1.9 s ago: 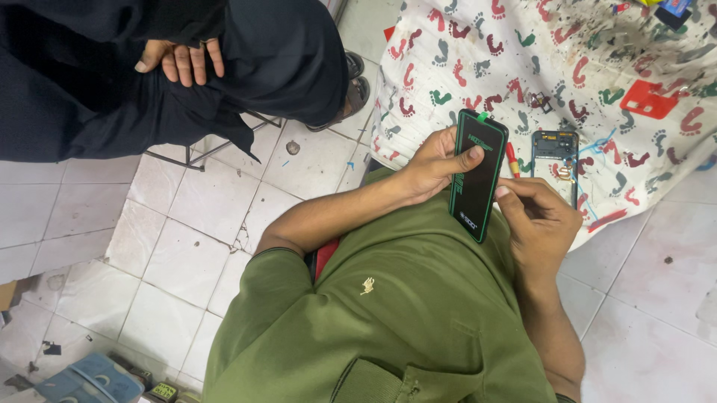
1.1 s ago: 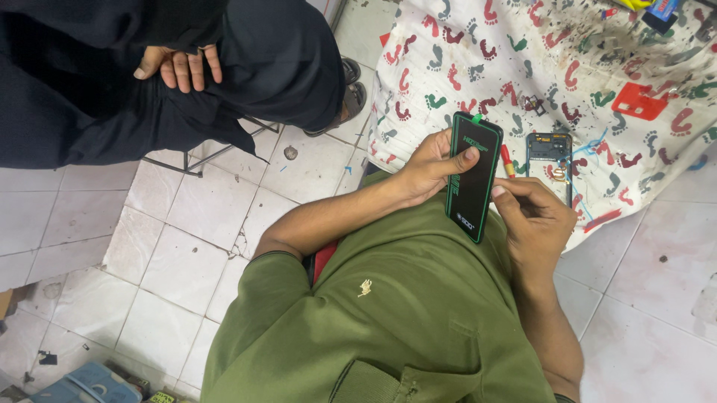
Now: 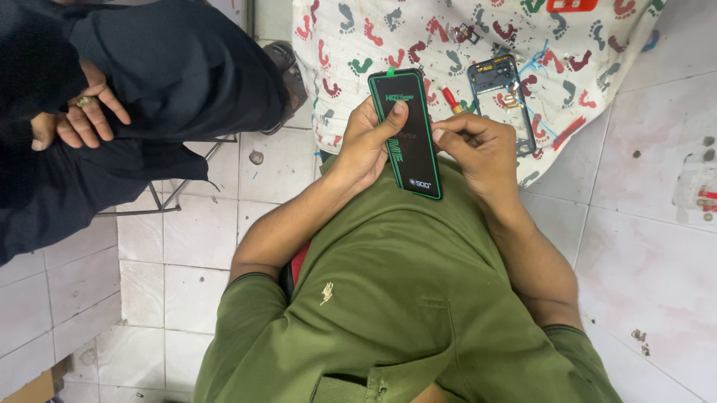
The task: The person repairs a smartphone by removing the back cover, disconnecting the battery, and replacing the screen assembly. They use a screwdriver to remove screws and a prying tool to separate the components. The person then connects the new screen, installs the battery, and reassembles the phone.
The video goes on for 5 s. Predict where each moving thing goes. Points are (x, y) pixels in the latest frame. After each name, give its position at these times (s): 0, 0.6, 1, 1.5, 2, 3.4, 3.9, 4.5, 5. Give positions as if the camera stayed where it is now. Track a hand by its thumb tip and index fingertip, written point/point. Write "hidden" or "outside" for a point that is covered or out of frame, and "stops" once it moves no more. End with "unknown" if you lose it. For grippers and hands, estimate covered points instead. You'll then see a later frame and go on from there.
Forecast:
smartphone with open back: (407, 134) (408, 135) (407, 133) (385, 126) (386, 125) (395, 129) (395, 129) (400, 124) (405, 129)
blue and black phone mid-frame: (502, 105) (502, 105) (502, 105) (506, 112) (506, 104) (479, 125) (481, 127) (468, 118) (428, 123)
left hand: (402, 104)/(415, 88) (405, 106)/(418, 94) (397, 101)/(410, 89) (344, 78)/(433, 86) (345, 78)/(433, 85) (355, 82)/(431, 75) (353, 83)/(431, 76) (364, 87)/(417, 70) (379, 98)/(426, 78)
right hand: (438, 133)/(433, 128) (440, 136)/(435, 130) (430, 160)/(430, 131) (511, 107)/(522, 89) (527, 120)/(544, 96) (549, 101)/(493, 102) (521, 116)/(468, 108) (476, 143)/(465, 100) (425, 158)/(423, 115)

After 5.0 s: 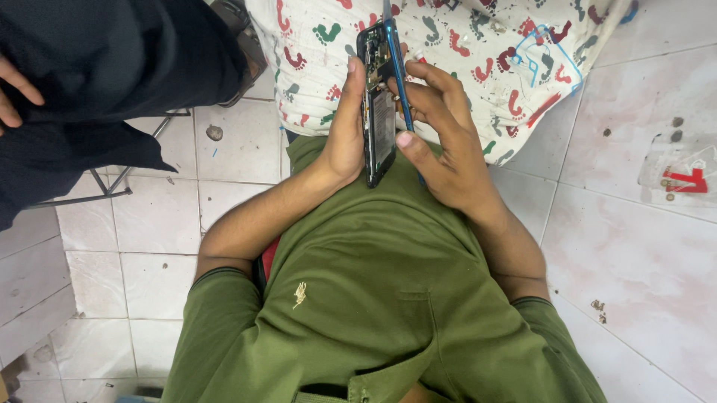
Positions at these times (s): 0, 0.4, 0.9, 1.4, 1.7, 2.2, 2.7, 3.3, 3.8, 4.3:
blue and black phone mid-frame: (402, 95) (406, 91) (403, 86) (393, 94) (396, 95) (415, 82) (405, 87) (414, 81) (402, 87) (415, 80)
left hand: (348, 67)/(400, 46) (346, 67)/(402, 47) (347, 68)/(400, 45) (347, 71)/(398, 47) (345, 67)/(399, 47) (343, 71)/(391, 44) (348, 70)/(405, 66) (348, 72)/(395, 46) (348, 71)/(403, 59) (347, 73)/(395, 47)
right hand: (400, 134)/(397, 86) (404, 135)/(398, 83) (400, 121)/(397, 75) (390, 129)/(382, 90) (393, 129)/(383, 88) (407, 121)/(397, 75) (401, 124)/(390, 81) (408, 118)/(398, 75) (398, 125)/(384, 86) (409, 118)/(396, 79)

